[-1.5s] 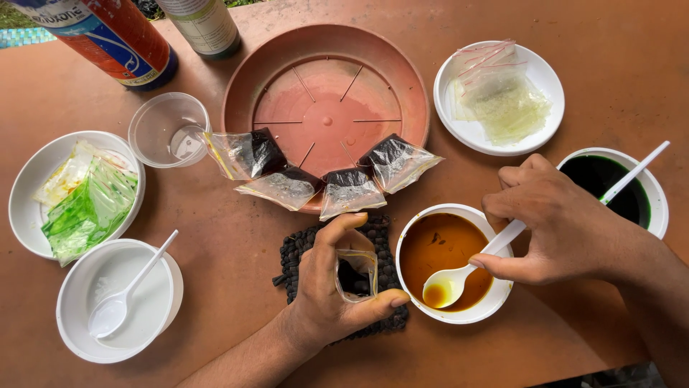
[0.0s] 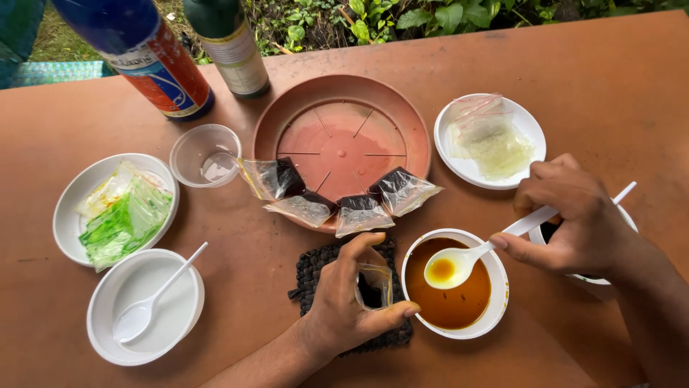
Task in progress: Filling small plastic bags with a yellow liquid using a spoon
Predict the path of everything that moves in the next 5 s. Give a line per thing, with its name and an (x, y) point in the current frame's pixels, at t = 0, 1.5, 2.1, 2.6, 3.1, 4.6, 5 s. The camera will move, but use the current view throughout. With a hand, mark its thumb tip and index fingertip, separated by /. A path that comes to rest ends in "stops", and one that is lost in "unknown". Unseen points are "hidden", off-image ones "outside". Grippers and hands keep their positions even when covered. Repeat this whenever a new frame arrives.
white plastic spoon with yellow stain: (488, 247) (430, 277) (497, 250) (481, 244) (465, 274) (439, 261) (429, 280)
right hand: (493, 240)/(531, 224) (428, 282)/(519, 272) (496, 248)/(539, 237) (473, 248)/(522, 238) (462, 274)/(506, 257) (430, 259)/(502, 240) (428, 279)/(500, 260)

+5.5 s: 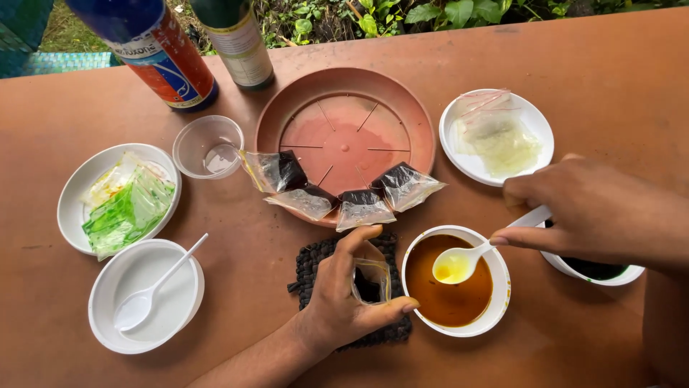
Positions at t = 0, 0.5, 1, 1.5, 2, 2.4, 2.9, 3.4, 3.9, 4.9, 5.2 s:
white plastic spoon with yellow stain: (492, 244) (457, 244) (474, 273) (484, 273) (488, 235) (451, 240) (434, 260) (494, 244) (499, 248) (465, 265) (476, 261)
right hand: (497, 240)/(540, 223) (465, 236)/(505, 236) (476, 265)/(508, 255) (492, 255)/(509, 249) (502, 217)/(535, 215) (471, 233)/(501, 229) (464, 255)/(493, 242) (517, 233)/(555, 235) (513, 242)/(553, 235) (468, 259)/(494, 247) (478, 253)/(512, 237)

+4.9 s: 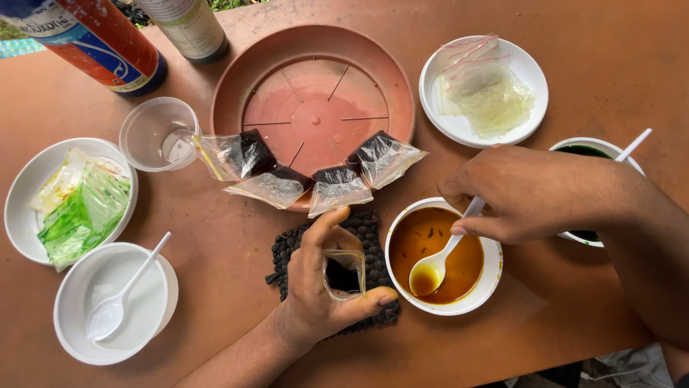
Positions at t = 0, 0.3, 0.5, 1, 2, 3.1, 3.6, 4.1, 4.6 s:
white plastic spoon with yellow stain: (453, 241) (465, 236) (469, 230) (483, 219) (427, 231) (409, 259) (501, 223) (448, 223) (476, 247)
right hand: (456, 234)/(483, 219) (467, 226)/(502, 206) (474, 222)/(509, 205) (492, 198)/(535, 190) (457, 237)/(476, 206) (445, 259)/(486, 232) (511, 208)/(556, 198) (462, 217)/(498, 206) (478, 238)/(504, 225)

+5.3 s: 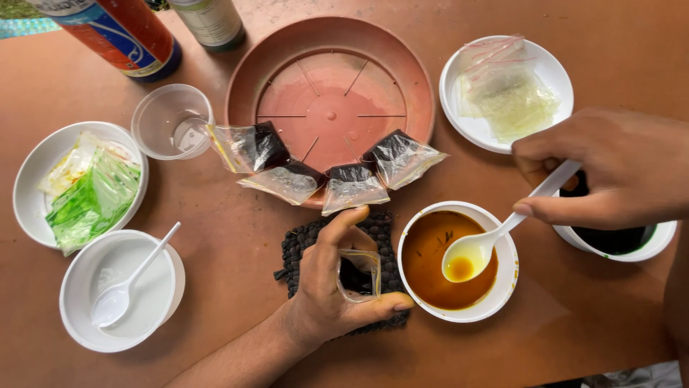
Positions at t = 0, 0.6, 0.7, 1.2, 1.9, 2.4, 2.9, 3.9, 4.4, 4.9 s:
white plastic spoon with yellow stain: (508, 224) (462, 230) (457, 237) (443, 258) (528, 233) (517, 250) (472, 248) (470, 224) (451, 241) (431, 255)
right hand: (519, 210)/(568, 190) (486, 220)/(531, 221) (482, 231)/(526, 223) (475, 260)/(501, 231) (537, 218)/(589, 208) (521, 246)/(558, 226) (477, 238)/(509, 225) (501, 226)/(523, 201) (480, 243)/(536, 246) (469, 260)/(508, 227)

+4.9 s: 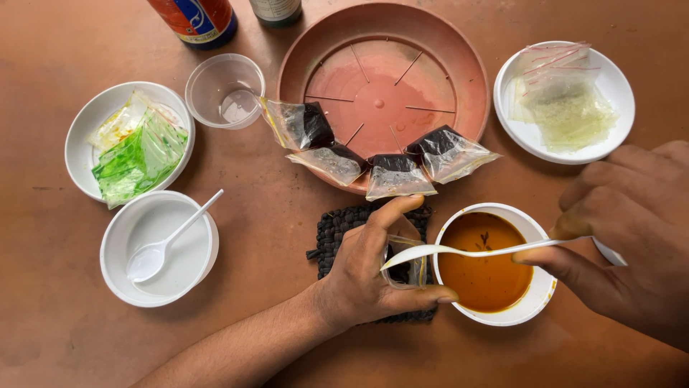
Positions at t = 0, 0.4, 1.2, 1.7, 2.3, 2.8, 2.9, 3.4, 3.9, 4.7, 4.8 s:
white plastic spoon with yellow stain: (477, 253) (556, 235) (553, 260) (499, 258) (526, 235) (508, 242) (499, 247) (504, 249) (590, 225) (573, 256) (575, 251)
right hand: (520, 262)/(564, 234) (597, 233)/(626, 213) (560, 256)/(598, 240) (510, 253)/(535, 239) (549, 224)/(588, 211) (539, 246)/(580, 239) (524, 254)/(566, 235) (547, 250)/(589, 238) (597, 225)/(679, 251) (579, 243)/(613, 261) (581, 238)/(609, 254)

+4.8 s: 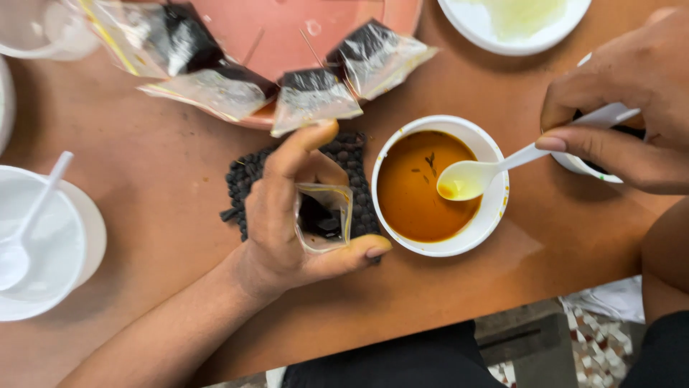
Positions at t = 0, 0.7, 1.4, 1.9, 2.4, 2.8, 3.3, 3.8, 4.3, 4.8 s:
white plastic spoon with yellow stain: (527, 154) (484, 154) (507, 209) stops
small clear zip bag with dark liquid: (323, 216) (98, 301) hidden hidden hidden hidden hidden hidden (265, 31) outside
right hand: (535, 138)/(564, 151) (504, 131)/(531, 132) unknown

